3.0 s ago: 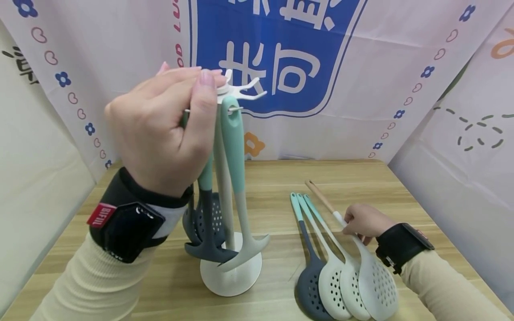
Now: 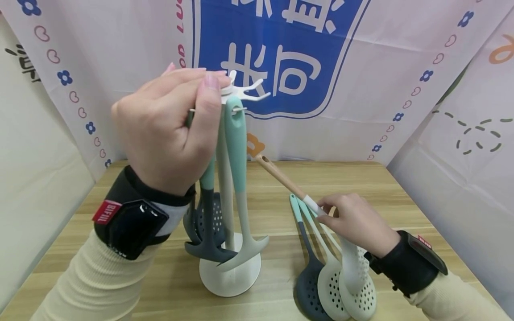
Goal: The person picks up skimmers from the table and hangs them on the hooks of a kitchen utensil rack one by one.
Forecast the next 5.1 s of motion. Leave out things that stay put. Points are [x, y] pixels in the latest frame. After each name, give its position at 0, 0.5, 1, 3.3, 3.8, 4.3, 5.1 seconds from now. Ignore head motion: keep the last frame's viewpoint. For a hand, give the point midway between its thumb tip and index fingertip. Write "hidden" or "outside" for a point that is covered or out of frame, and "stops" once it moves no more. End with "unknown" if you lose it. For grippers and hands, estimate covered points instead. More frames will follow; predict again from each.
white skimmer with wooden handle: [323, 215] [318, 210] [318, 199] [308, 191] [297, 193] [282, 196] [271, 194]
right hand: [308, 214] [305, 211] [305, 199] [296, 197] [286, 202] [272, 206] [276, 209]

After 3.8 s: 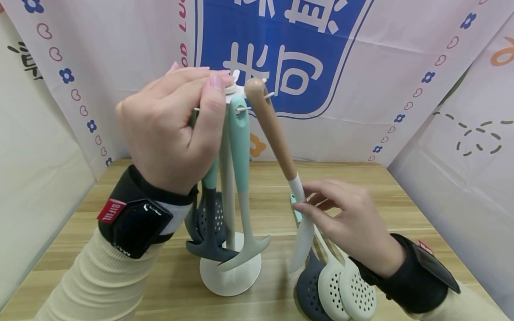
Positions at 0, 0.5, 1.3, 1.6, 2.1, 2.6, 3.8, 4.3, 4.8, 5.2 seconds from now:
white skimmer with wooden handle: [299, 193] [284, 197] [274, 196] stops
right hand: [288, 203] [274, 207] [277, 210] [279, 213] [284, 217] [287, 216] [304, 210] [314, 214] [317, 222] [318, 224]

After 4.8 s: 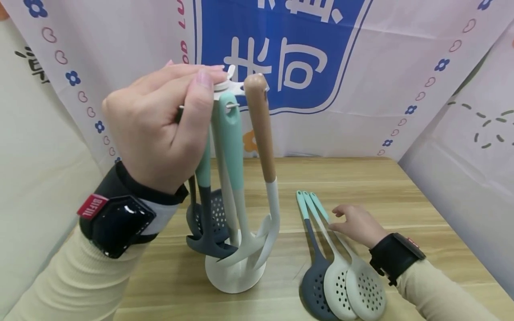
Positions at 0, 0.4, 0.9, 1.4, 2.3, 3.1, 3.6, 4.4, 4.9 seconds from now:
cream skimmer with mint handle: [344, 243] [344, 243] [343, 244] [342, 244] [341, 243] [340, 243] [342, 244] [344, 222] [338, 216]
white rotating utensil rack: [228, 190] [228, 189] [228, 192] [227, 193] [226, 196] [224, 196] [226, 198] [226, 198] [222, 199]
right hand: [323, 219] [324, 222] [324, 234] [323, 228] [324, 236] [324, 235] [324, 231] [322, 209] [313, 202]

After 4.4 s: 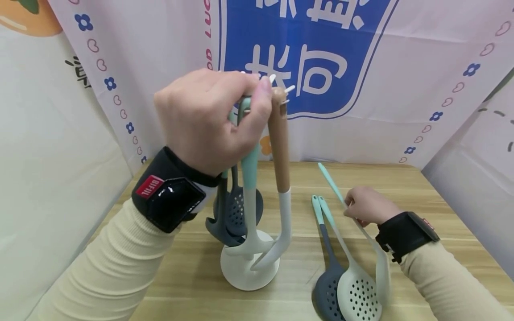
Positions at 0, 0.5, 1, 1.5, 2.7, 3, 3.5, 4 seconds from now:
cream skimmer with mint handle: [361, 227] [355, 221] [348, 204] [334, 196] [315, 180] [311, 180] [303, 185] [294, 186]
right hand: [339, 214] [330, 206] [320, 190] [312, 182] [300, 172] [295, 173] [287, 179] [296, 186]

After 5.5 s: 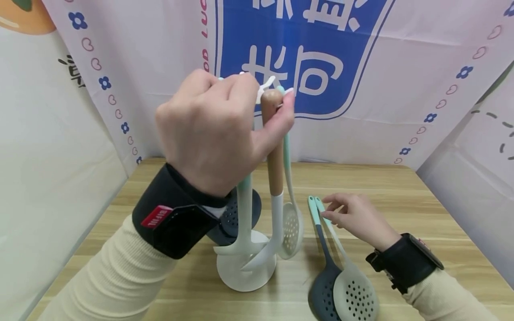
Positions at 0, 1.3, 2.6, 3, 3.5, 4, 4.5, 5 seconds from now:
right hand: [313, 209] [325, 229] [324, 240] [324, 238] [322, 236] [323, 239] stops

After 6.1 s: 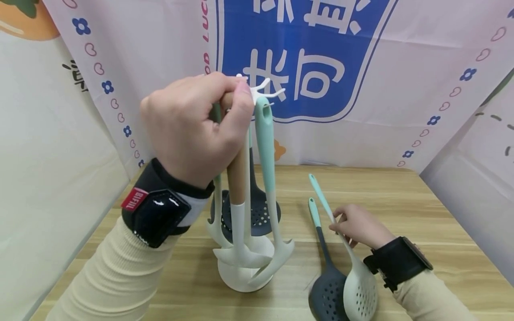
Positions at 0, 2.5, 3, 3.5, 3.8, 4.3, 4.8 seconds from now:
cream skimmer with mint handle: [344, 240] [313, 182] [306, 190] [287, 193] stops
right hand: [323, 224] [299, 177] [289, 185] [280, 195] [281, 195] [293, 193] [294, 204]

